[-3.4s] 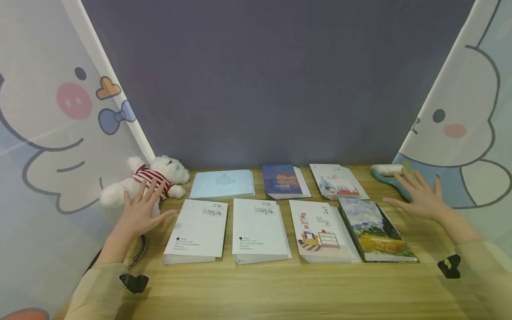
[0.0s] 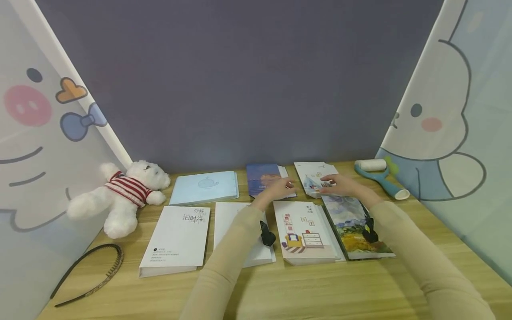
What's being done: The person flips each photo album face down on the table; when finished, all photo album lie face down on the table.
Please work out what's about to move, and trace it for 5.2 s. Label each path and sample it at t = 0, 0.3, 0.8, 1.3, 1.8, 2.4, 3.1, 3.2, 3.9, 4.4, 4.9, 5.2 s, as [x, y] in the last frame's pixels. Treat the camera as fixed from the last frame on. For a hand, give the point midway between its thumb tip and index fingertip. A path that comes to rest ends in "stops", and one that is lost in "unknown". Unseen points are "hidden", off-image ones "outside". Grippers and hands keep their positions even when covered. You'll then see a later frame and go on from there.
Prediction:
white photo album with castle illustration: [320, 179] [320, 179] [319, 179] [318, 178] [318, 178] [316, 173] [308, 169] [308, 169] [311, 165] [312, 163] [316, 164] [317, 166]
left hand: [300, 187] [305, 188] [306, 190] [306, 193] [307, 188] [307, 178] [302, 177] [302, 176] [308, 172] [311, 170] [315, 176] [317, 180]
right hand: [322, 186] [322, 188] [321, 189] [320, 192] [319, 189] [319, 179] [313, 175] [311, 174] [312, 165] [319, 156] [323, 162] [325, 165]

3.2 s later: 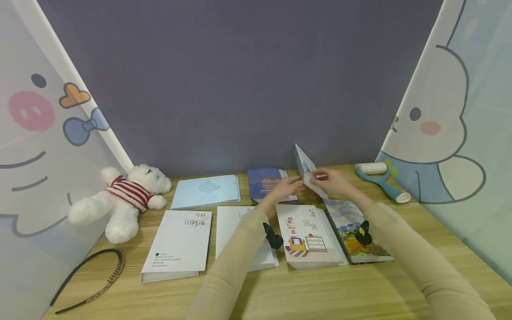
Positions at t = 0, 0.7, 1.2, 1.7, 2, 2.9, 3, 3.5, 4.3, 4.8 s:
white photo album with castle illustration: [310, 172] [312, 168] [314, 166] [317, 167] [319, 169] [321, 175] [322, 176] [323, 179] stops
left hand: [304, 179] [310, 175] [313, 173] [316, 179] [318, 183] [311, 197] stops
right hand: [313, 177] [313, 168] [321, 159] [324, 166] [327, 168] [345, 176] [345, 177] [347, 184] [345, 192] [341, 191]

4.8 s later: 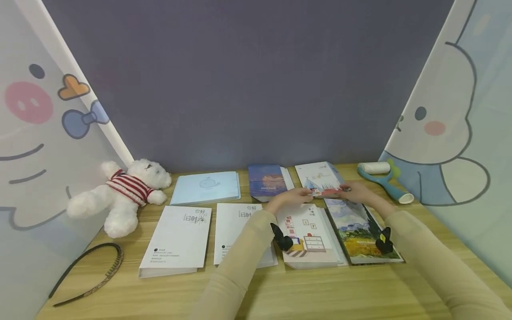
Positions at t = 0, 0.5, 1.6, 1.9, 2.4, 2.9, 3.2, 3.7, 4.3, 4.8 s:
dark blue photo album: [269, 180] [269, 180] [269, 180] [269, 180] [269, 180] [270, 182] [269, 181] [263, 176] [260, 175] [259, 174]
left hand: [315, 196] [307, 182] [265, 177] [262, 179] [255, 182] [255, 191] [254, 187] [250, 177] [247, 173] [245, 172]
right hand: [342, 191] [341, 178] [283, 176] [277, 182] [277, 189] [283, 194] [282, 193] [275, 190] [261, 184] [258, 183]

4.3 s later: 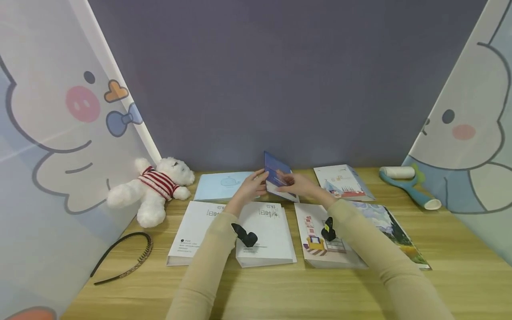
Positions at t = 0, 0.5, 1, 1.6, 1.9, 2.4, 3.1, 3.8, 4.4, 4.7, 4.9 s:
dark blue photo album: [279, 174] [278, 173] [275, 170] [273, 169] [274, 168] [276, 170] [285, 174] [288, 180] stops
left hand: [266, 172] [265, 171] [267, 173] [267, 171] [269, 171] [271, 174] [279, 188] [280, 192] [279, 194] stops
right hand: [280, 183] [277, 183] [276, 176] [277, 170] [277, 167] [280, 168] [293, 170] [302, 183] [305, 191] stops

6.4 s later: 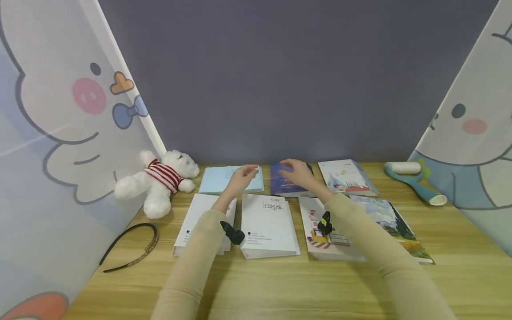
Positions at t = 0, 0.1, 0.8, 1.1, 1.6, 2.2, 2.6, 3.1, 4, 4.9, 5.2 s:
light blue photo album: [229, 179] [229, 179] [229, 179] [229, 179] [232, 178] [232, 173] [230, 172] [227, 171] [229, 170] stops
left hand: [256, 169] [250, 168] [216, 174] [206, 177] [202, 183] [200, 172] [198, 168] [195, 168] [193, 163] stops
right hand: [280, 168] [274, 168] [246, 173] [241, 181] [243, 188] [245, 188] [239, 186] [219, 182] [211, 176] [206, 162] [210, 157]

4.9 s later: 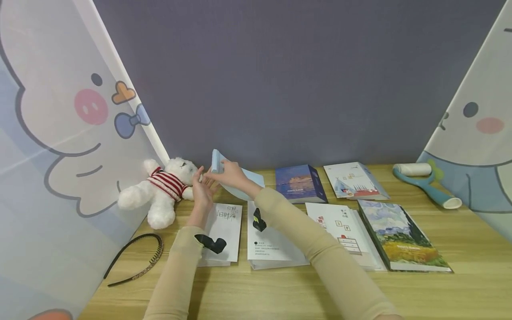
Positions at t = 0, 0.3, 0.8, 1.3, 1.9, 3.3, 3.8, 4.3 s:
light blue photo album: [235, 176] [236, 176] [238, 178] [238, 171] [234, 162] [239, 184] stops
left hand: [196, 170] [199, 169] [217, 172] [227, 173] [221, 174] [235, 196] stops
right hand: [210, 169] [213, 164] [224, 157] [230, 148] [239, 147] [263, 180] [263, 187] [260, 187]

